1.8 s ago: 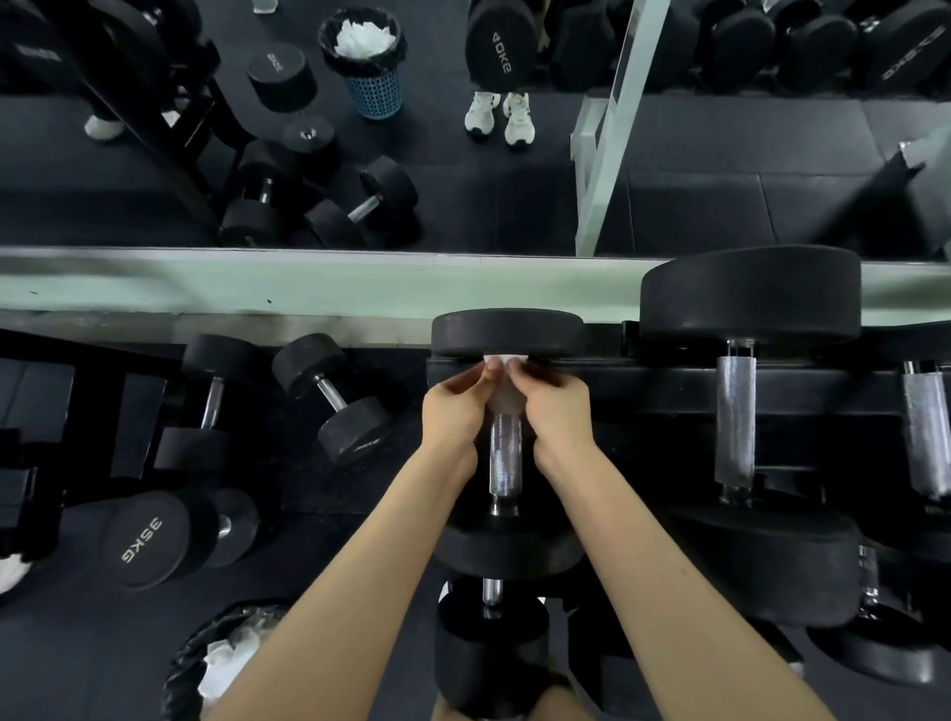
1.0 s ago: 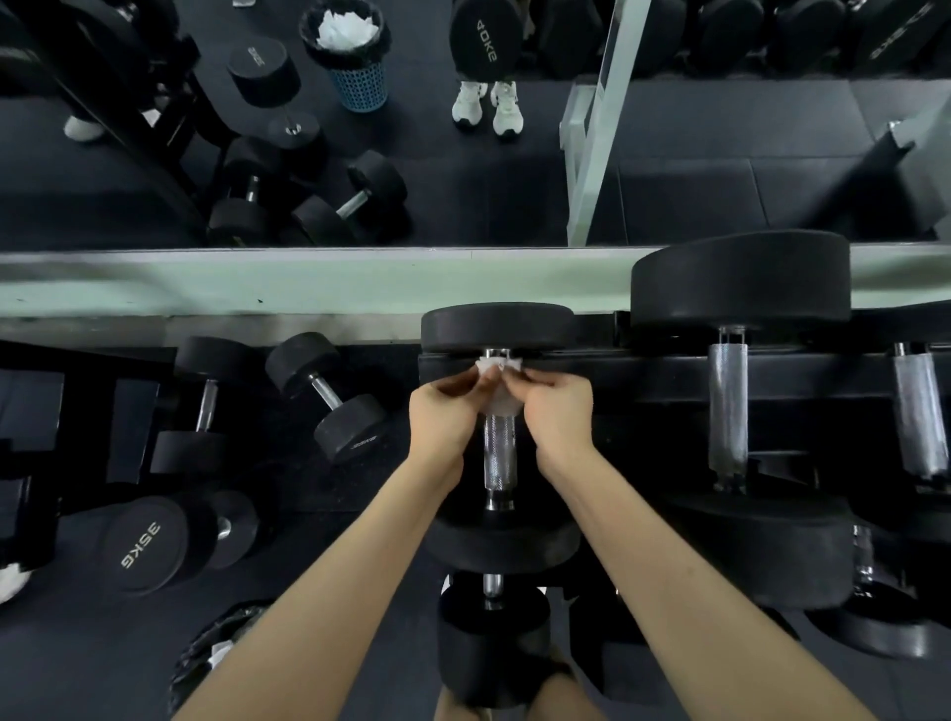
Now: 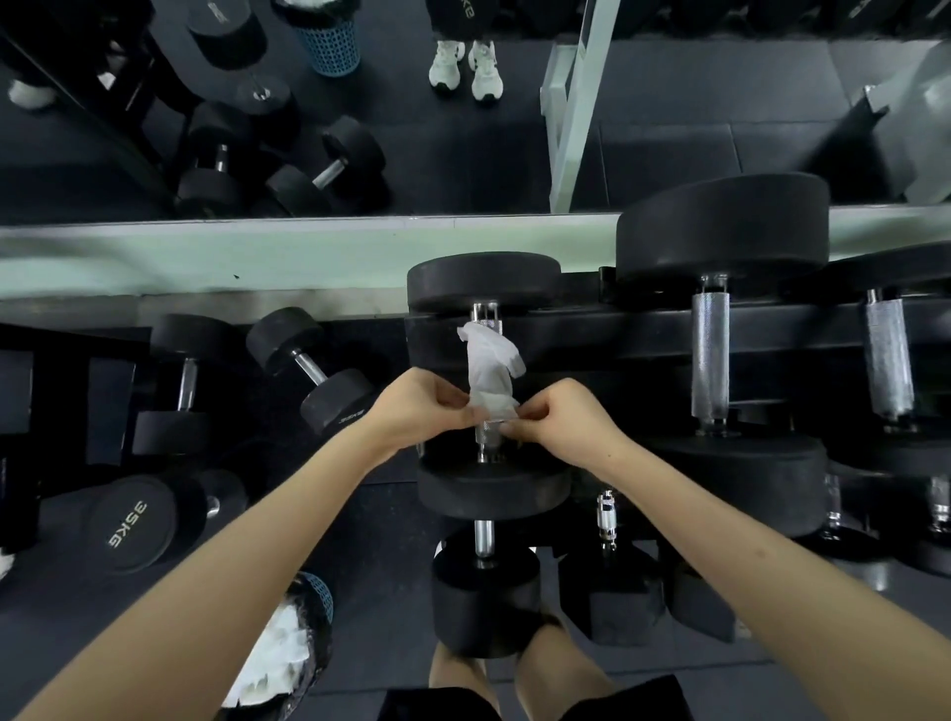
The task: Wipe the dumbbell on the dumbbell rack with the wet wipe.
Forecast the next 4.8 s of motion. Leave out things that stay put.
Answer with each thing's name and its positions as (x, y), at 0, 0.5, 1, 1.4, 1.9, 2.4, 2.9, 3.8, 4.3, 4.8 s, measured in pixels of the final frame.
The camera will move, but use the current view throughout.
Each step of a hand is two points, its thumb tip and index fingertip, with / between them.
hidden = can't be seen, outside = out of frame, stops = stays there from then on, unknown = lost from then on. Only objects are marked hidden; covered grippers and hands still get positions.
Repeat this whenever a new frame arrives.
white wet wipe: (492, 375) (488, 370) (488, 399) (489, 396) (492, 400) (490, 406) (492, 406) (483, 358) (486, 340) (485, 359)
left hand: (492, 407)/(475, 410) (483, 370)/(470, 365) (501, 440)/(487, 434) (500, 442)/(492, 425) (500, 446)/(494, 432) (498, 443)/(467, 444) (452, 415)/(455, 410) (464, 341)/(473, 360) (481, 336)/(474, 337) (482, 352)/(471, 350)
right hand: (491, 425)/(509, 437) (504, 362)/(515, 351) (474, 445)/(498, 444) (476, 445)/(502, 441) (477, 449)/(505, 441) (487, 451)/(523, 451) (528, 421)/(522, 401) (477, 345)/(482, 360) (480, 330)/(484, 334) (483, 352)/(499, 376)

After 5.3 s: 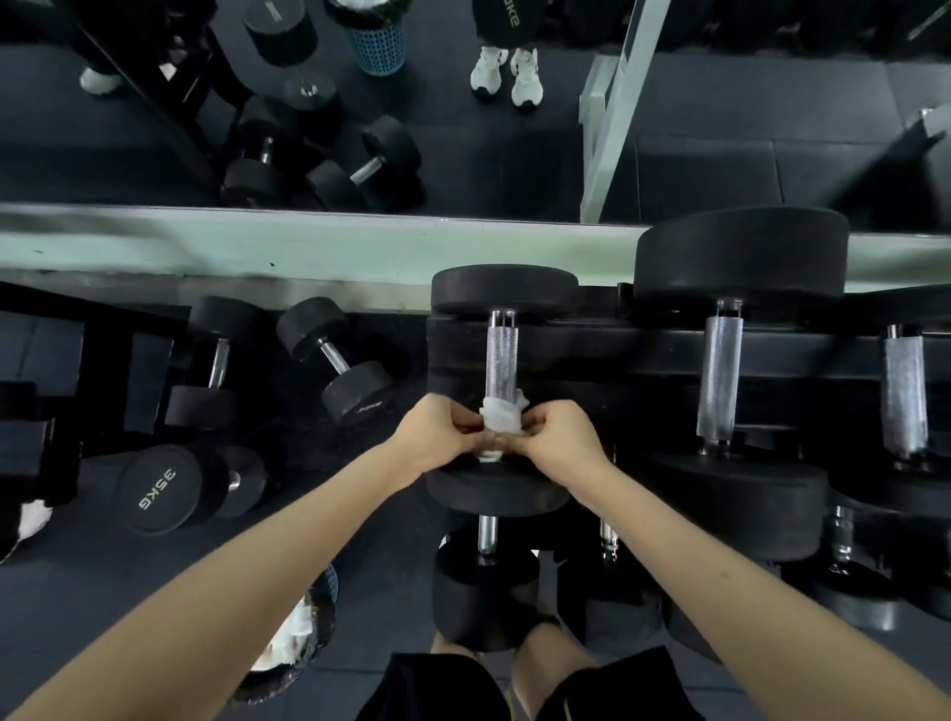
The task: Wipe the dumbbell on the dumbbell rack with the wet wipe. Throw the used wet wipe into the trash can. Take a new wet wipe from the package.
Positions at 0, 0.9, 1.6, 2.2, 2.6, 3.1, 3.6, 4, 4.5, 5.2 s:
white wet wipe: (502, 419) (446, 459) outside hidden hidden hidden hidden hidden hidden hidden
left hand: (507, 440)/(470, 455) (432, 457)/(423, 452) outside outside outside outside outside outside outside outside
right hand: (479, 440)/(519, 450) (470, 463)/(474, 471) outside outside outside outside outside outside outside outside

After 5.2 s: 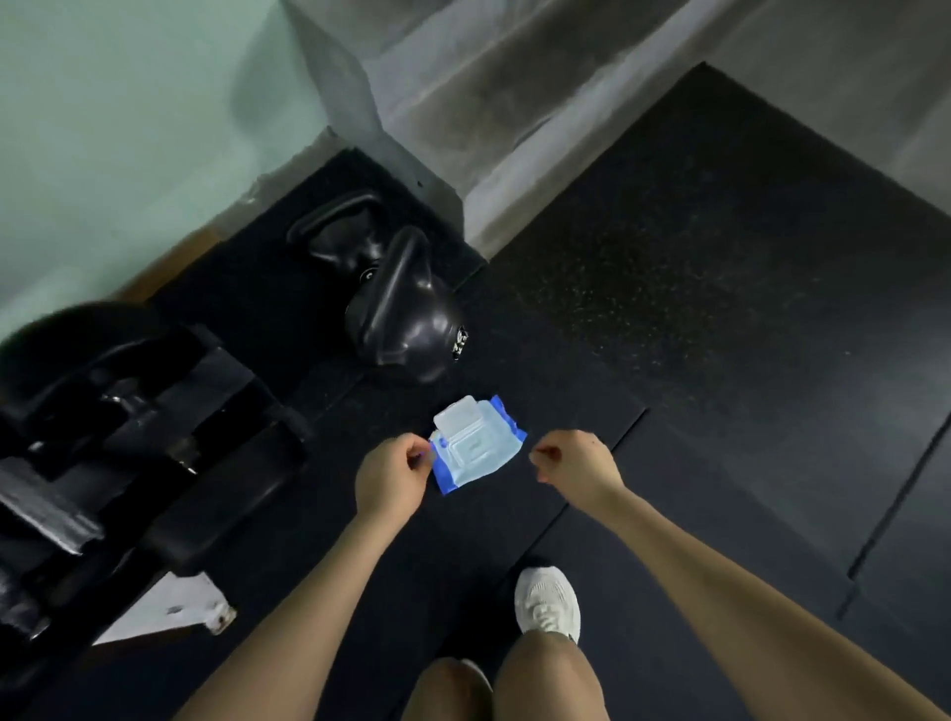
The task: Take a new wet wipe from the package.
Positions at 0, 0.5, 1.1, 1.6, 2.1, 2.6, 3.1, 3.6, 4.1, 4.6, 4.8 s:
left hand: (429, 451)/(427, 447) (468, 467)/(455, 434) (471, 465)/(458, 432) (471, 466)/(457, 431) (470, 465)/(457, 431) (470, 466)/(457, 432) (469, 470)/(460, 436) (480, 466)/(467, 435) (479, 463)/(467, 434) (468, 449)/(459, 423) (465, 443)/(463, 423)
right hand: (545, 459)/(543, 470) (480, 462)/(480, 463) (500, 463)/(490, 458) (482, 440)/(481, 437) (472, 437)/(470, 438) (480, 464)/(476, 460) (476, 442)/(470, 440) (484, 460)/(481, 453) (492, 443)/(490, 445) (490, 430)/(490, 437) (484, 423)/(484, 430)

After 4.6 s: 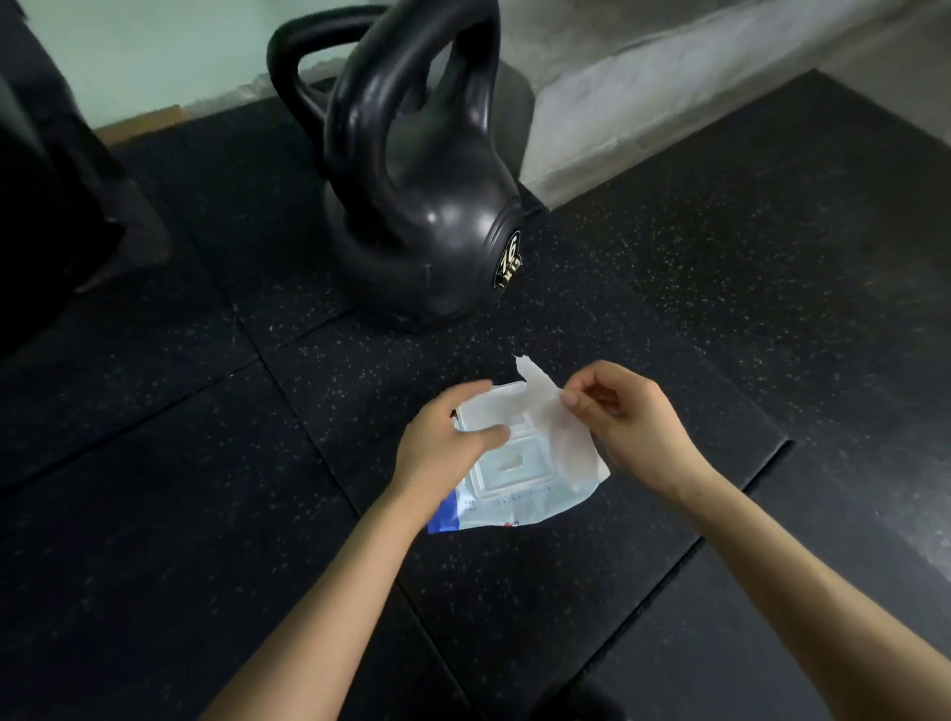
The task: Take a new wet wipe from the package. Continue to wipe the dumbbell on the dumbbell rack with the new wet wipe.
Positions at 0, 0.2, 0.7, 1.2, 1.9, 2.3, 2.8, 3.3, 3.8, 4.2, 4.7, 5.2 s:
white wet wipe: (559, 424) (549, 408) (620, 220) hidden hidden hidden hidden hidden hidden hidden outside outside
left hand: (507, 430)/(497, 380) (508, 410)/(511, 369) (555, 113)/(540, 167) unknown
right hand: (563, 391)/(564, 403) (560, 364)/(558, 377) (648, 182)/(645, 177) unknown

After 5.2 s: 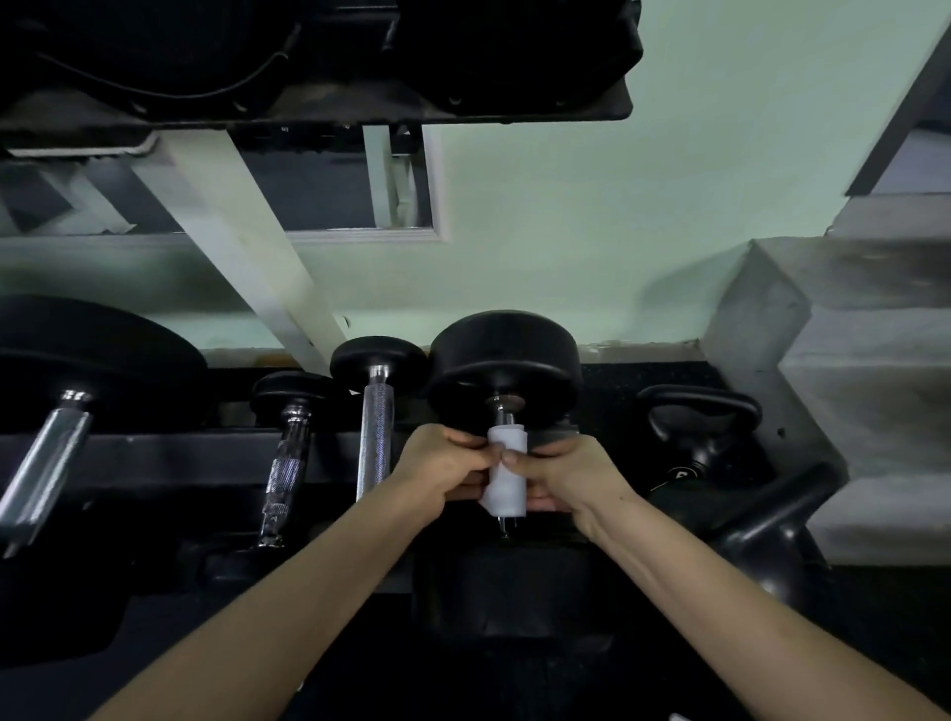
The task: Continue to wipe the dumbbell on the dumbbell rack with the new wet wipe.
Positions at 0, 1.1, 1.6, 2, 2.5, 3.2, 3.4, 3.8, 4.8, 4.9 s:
white wet wipe: (507, 470) (508, 446) (508, 437) (508, 457) (508, 483) (506, 490) (506, 496) (508, 508) (507, 445) (507, 449)
left hand: (508, 451)/(498, 449) (505, 426)/(503, 425) (504, 410)/(497, 420) (507, 434)/(503, 437) (509, 497)/(507, 486) (509, 502)/(464, 504) (499, 484)/(492, 476) (508, 497)/(501, 515) (504, 422)/(505, 427) (504, 428)/(503, 435)
right hand: (498, 458)/(502, 461) (501, 429)/(505, 433) (497, 412)/(503, 423) (495, 443)/(501, 444) (502, 499)/(514, 491) (506, 511)/(516, 510) (506, 515)/(531, 526) (495, 521)/(522, 529) (506, 424)/(504, 427) (506, 437)/(502, 433)

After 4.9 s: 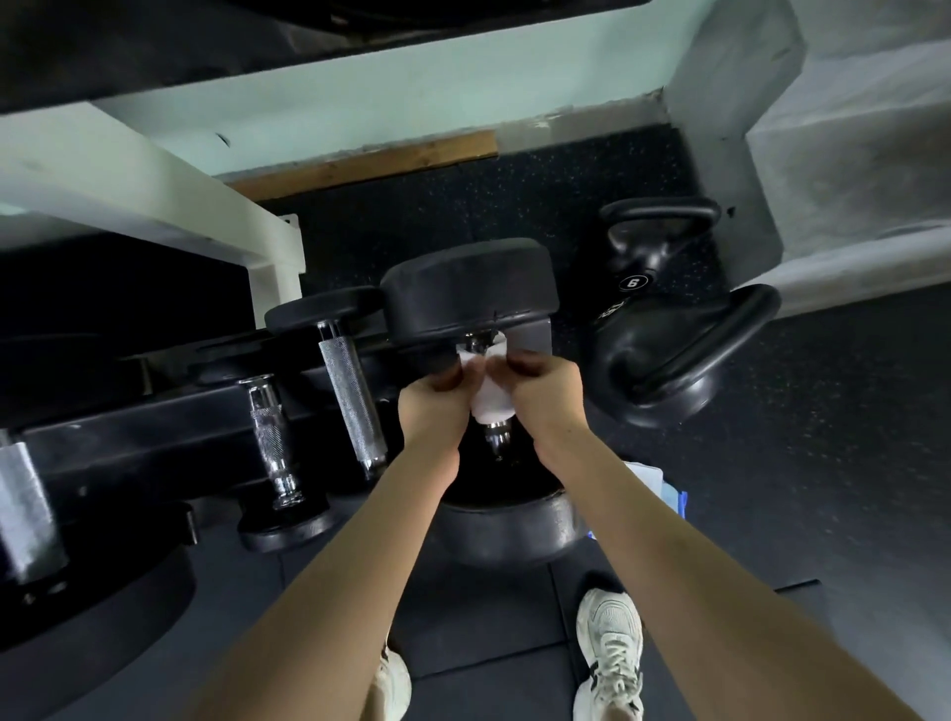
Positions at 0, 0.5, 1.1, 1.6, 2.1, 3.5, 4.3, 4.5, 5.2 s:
white wet wipe: (489, 379) (496, 409) (496, 416) (495, 435) (494, 435) (311, 471) (343, 374) (340, 351) (367, 421)
left hand: (481, 357)/(483, 367) (490, 380)/(487, 400) (494, 406)/(486, 388) (506, 439)/(489, 428) (501, 431)/(481, 439) (296, 456)/(277, 455) (257, 346)/(263, 324) (301, 315)/(312, 275) (302, 316)/(317, 283)
right hand: (485, 365)/(481, 363) (487, 384)/(492, 379) (494, 417)/(490, 404) (483, 463)/(512, 444) (496, 453)/(517, 456) (328, 454)/(333, 440) (347, 366)/(361, 335) (339, 356)/(350, 328) (380, 443)/(384, 403)

